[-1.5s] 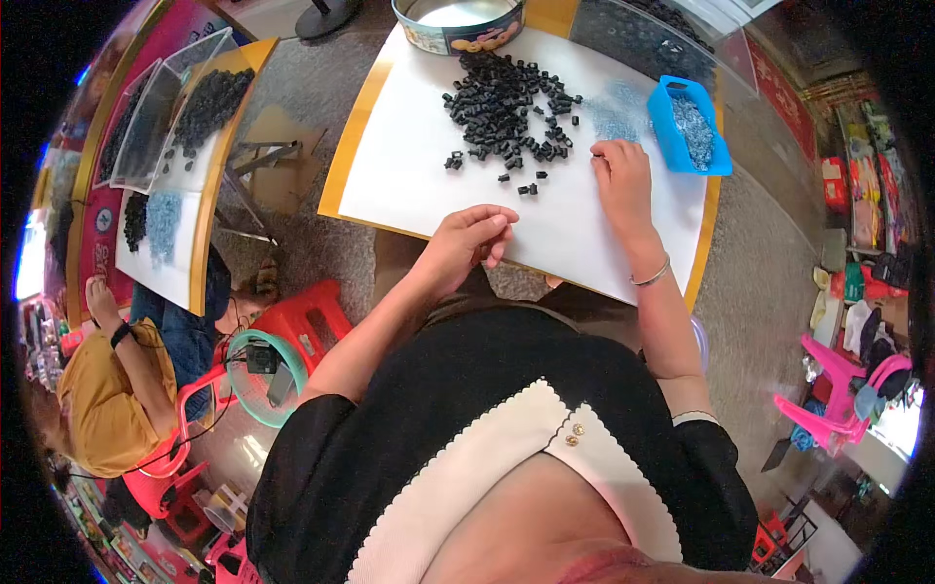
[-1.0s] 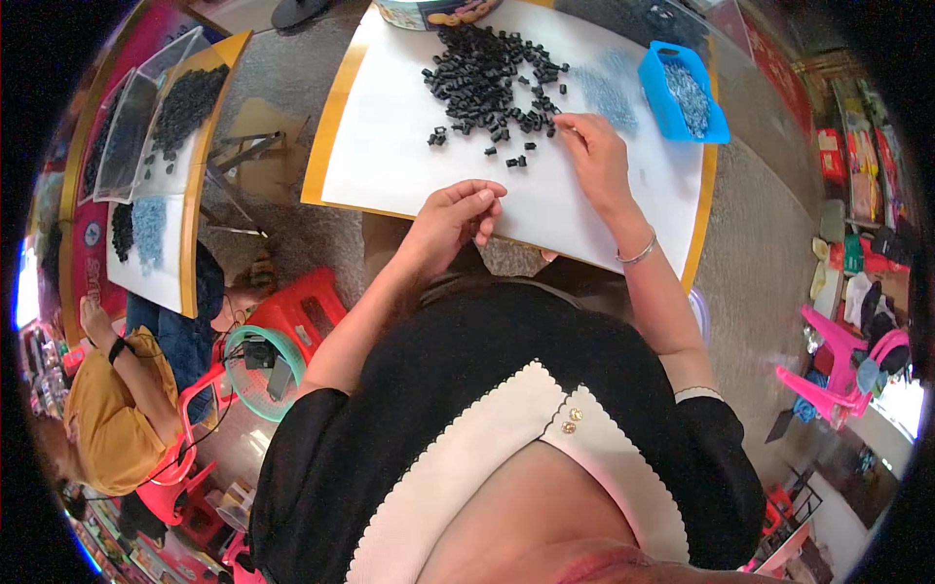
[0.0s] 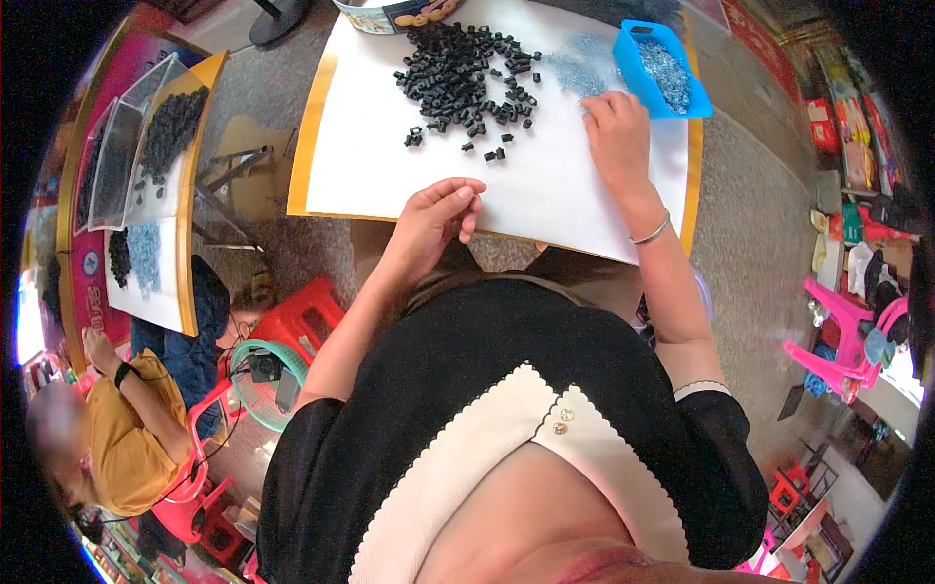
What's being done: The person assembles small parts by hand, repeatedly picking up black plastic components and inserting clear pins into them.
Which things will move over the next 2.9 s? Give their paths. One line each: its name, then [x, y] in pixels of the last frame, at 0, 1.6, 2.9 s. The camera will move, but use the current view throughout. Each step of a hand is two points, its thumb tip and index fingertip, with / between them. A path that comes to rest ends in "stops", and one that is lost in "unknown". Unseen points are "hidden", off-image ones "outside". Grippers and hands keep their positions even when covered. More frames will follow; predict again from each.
left hand: [467, 188]/[484, 190] [453, 132]/[445, 87] [446, 84]/[435, 59]
right hand: [588, 116]/[585, 105] [521, 109]/[522, 100] [526, 106]/[528, 102]

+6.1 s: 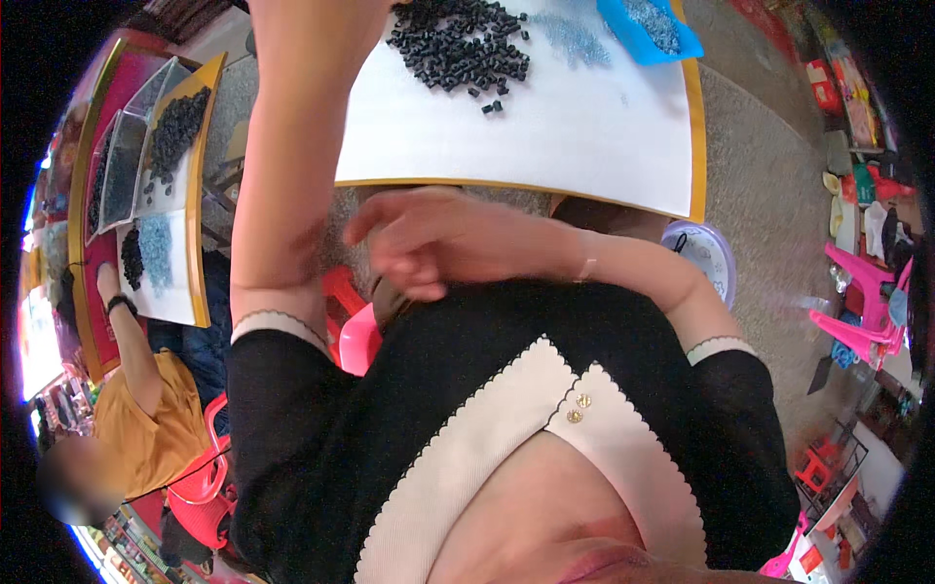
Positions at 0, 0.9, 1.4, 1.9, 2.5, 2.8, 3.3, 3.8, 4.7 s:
black plastic cap: hidden [500, 133] [492, 135] [492, 141] [490, 144] [479, 134] [482, 136] [479, 135] hidden
small black plastic plug: [497, 105] [497, 105] [497, 105] [497, 105] [503, 99] [495, 120] [486, 133] [483, 134] hidden
right hand: [385, 233]/[366, 245] [624, 104]/[622, 101] [504, 138]/[498, 129] [541, 106]/[537, 100] [509, 109]/[511, 99] [506, 124]/[496, 116] [498, 135]/[494, 128] [493, 142]/[492, 131] [491, 162]/[489, 141]

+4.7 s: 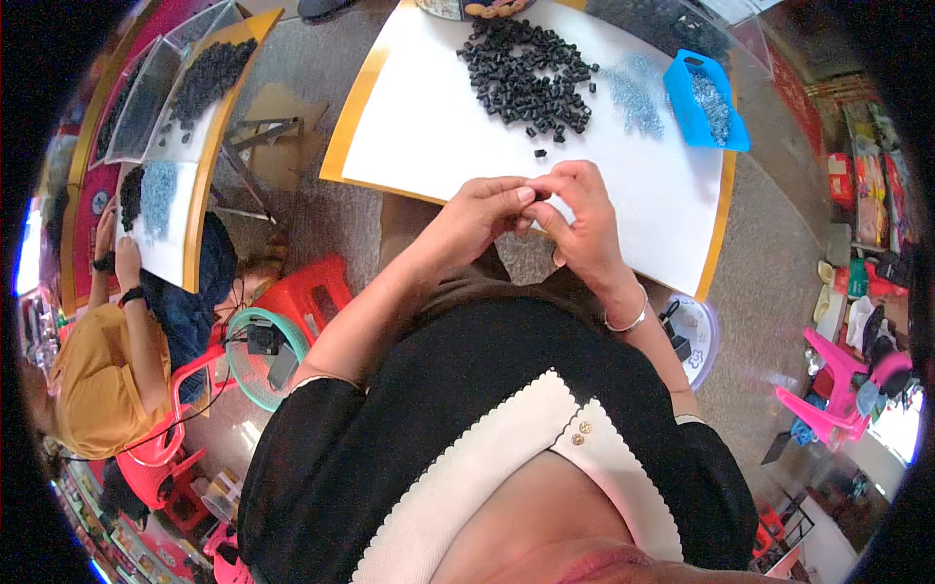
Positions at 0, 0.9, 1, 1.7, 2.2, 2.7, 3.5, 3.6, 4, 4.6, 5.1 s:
black plastic cap: hidden [532, 190] [561, 156] hidden hidden hidden hidden hidden hidden hidden hidden
small black plastic plug: hidden [545, 190] [576, 156] hidden hidden hidden hidden hidden hidden hidden hidden
black plastic cap: hidden hidden hidden hidden hidden hidden [532, 49] [540, 65] [512, 151] [504, 162] [512, 167]
left hand: [528, 191]/[547, 193] [521, 181]/[540, 188] [516, 177]/[535, 185] [517, 180]/[530, 188] [517, 179]/[529, 188] [521, 182]/[532, 190] [518, 179]/[531, 188] [514, 173]/[526, 182] [497, 152]/[512, 145] [494, 161]/[507, 150] [503, 170]/[515, 158]
right hand: [533, 208]/[538, 188] [544, 194]/[546, 178] [569, 162]/[571, 146] [617, 75]/[615, 70] [563, 54]/[560, 51] [531, 41]/[531, 32] [536, 53]/[533, 44] [540, 71]/[537, 62] [522, 159]/[519, 141] [550, 170]/[552, 160] [628, 130]/[637, 127]

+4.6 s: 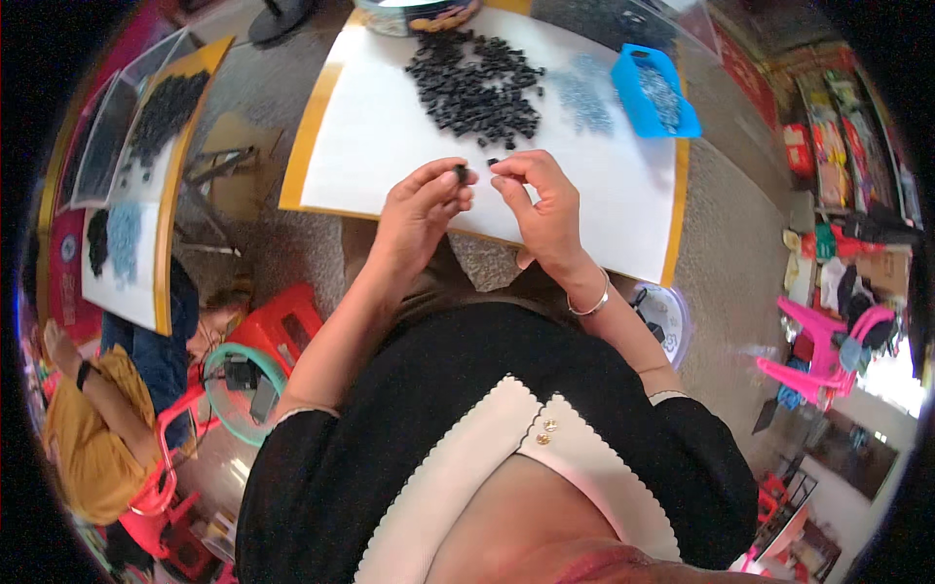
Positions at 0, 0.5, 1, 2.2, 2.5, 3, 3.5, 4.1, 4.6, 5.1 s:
black plastic cap: [462, 174] [469, 178] [472, 181] [483, 184] [477, 187] [465, 192] [454, 197] [455, 200] hidden hidden
clear pin: hidden hidden [586, 147] [548, 175] [519, 179] [491, 191] [492, 188] [492, 188] [481, 187] [494, 187]
left hand: [451, 174]/[463, 161] [460, 182]/[472, 169] [463, 184]/[475, 172] [471, 186]/[484, 174] [473, 182]/[489, 170] [483, 186]/[489, 186] [486, 190]/[489, 185] [484, 194]/[483, 187] [473, 185]/[477, 180] [475, 187]/[481, 184]
right hand: [507, 178]/[508, 167] [582, 130]/[591, 126] [589, 150]/[591, 141] [556, 179]/[550, 169] [524, 186]/[522, 173] [495, 195]/[494, 188] [500, 187]/[496, 181] [497, 188]/[496, 190] [592, 164]/[595, 158] [570, 192]/[576, 178]

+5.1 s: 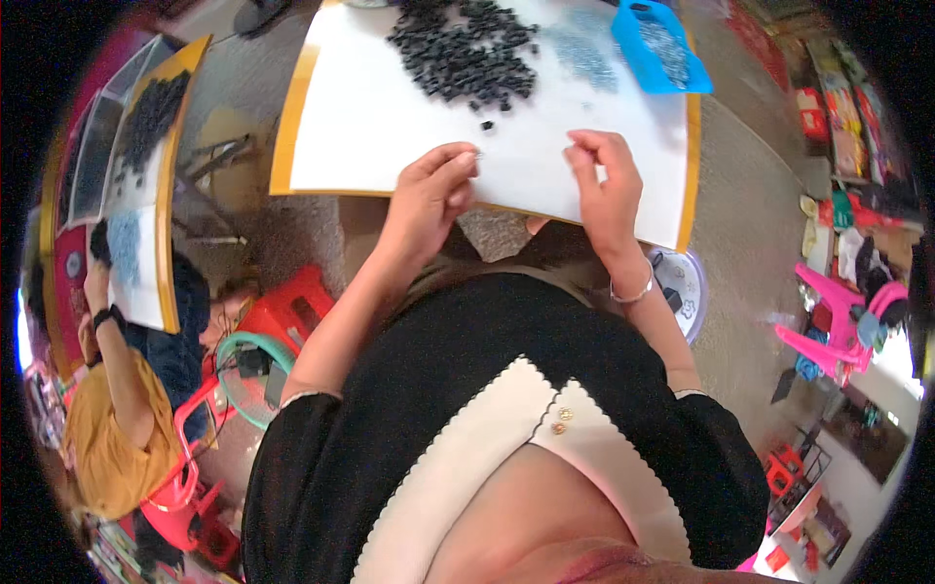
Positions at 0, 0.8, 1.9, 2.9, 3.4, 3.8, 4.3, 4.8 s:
black plastic cap: hidden [471, 157] [480, 161] [460, 139] [467, 143] [467, 146] [470, 155] [479, 162]
small black plastic plug: [486, 126] [486, 126] [486, 126] [497, 121] [473, 135] [473, 143] [479, 157] [487, 161]
clear pin: [487, 153] [510, 151] [484, 157] hidden hidden hidden hidden hidden
left hand: [466, 154]/[474, 151] [467, 157]/[487, 132] [466, 156]/[478, 148] [440, 137]/[460, 127] [452, 147]/[466, 133] [458, 151]/[468, 134] [462, 155]/[471, 145] [473, 161]/[485, 153]
right hand: [571, 153]/[576, 138] [519, 156]/[517, 149] [495, 163]/[488, 151] [505, 125]/[498, 112] [479, 142]/[475, 130] [483, 150]/[481, 135] [487, 160]/[487, 148] [495, 166]/[491, 153]

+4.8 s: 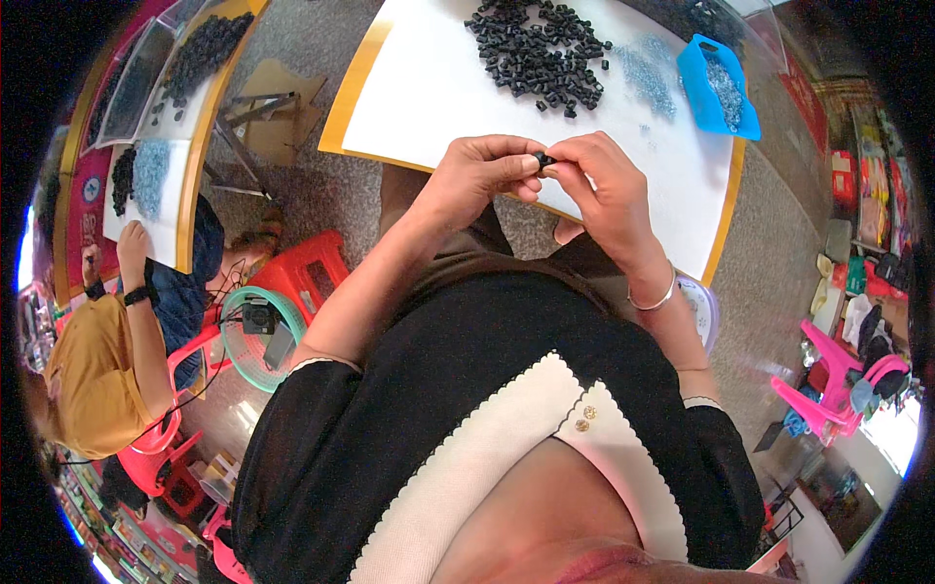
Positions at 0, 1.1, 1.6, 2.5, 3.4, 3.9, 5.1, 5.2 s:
right hand: [555, 167]/[555, 154] [548, 175]/[546, 153] [536, 168]/[525, 144] [555, 163]/[562, 170] [567, 166]/[567, 152] [562, 172]/[562, 158] [572, 175]/[567, 159] [575, 173]/[569, 158]

